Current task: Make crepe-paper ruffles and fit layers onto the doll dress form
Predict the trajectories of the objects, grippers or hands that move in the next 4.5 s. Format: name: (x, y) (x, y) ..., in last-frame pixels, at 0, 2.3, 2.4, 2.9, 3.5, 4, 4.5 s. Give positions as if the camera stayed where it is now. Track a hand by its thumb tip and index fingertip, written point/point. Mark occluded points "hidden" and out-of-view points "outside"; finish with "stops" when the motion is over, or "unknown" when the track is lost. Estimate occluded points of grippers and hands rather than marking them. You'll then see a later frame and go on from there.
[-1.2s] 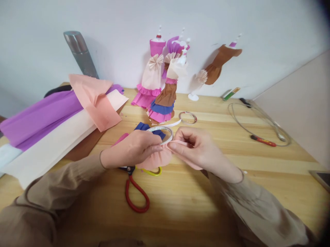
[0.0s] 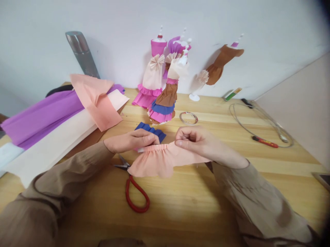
peach crepe-paper ruffle: (165, 157) (179, 141) (178, 142) (171, 134) (176, 145) (172, 140) (173, 149)
white tape roll: (147, 148) hidden (155, 149) (157, 144) (159, 142) (159, 138) (156, 141)
right hand: (173, 142)/(183, 147) (174, 134)/(172, 138) (174, 140)/(171, 133) (170, 144)/(169, 150) (173, 137)/(177, 144) (172, 139)/(173, 145) (172, 138)/(176, 142)

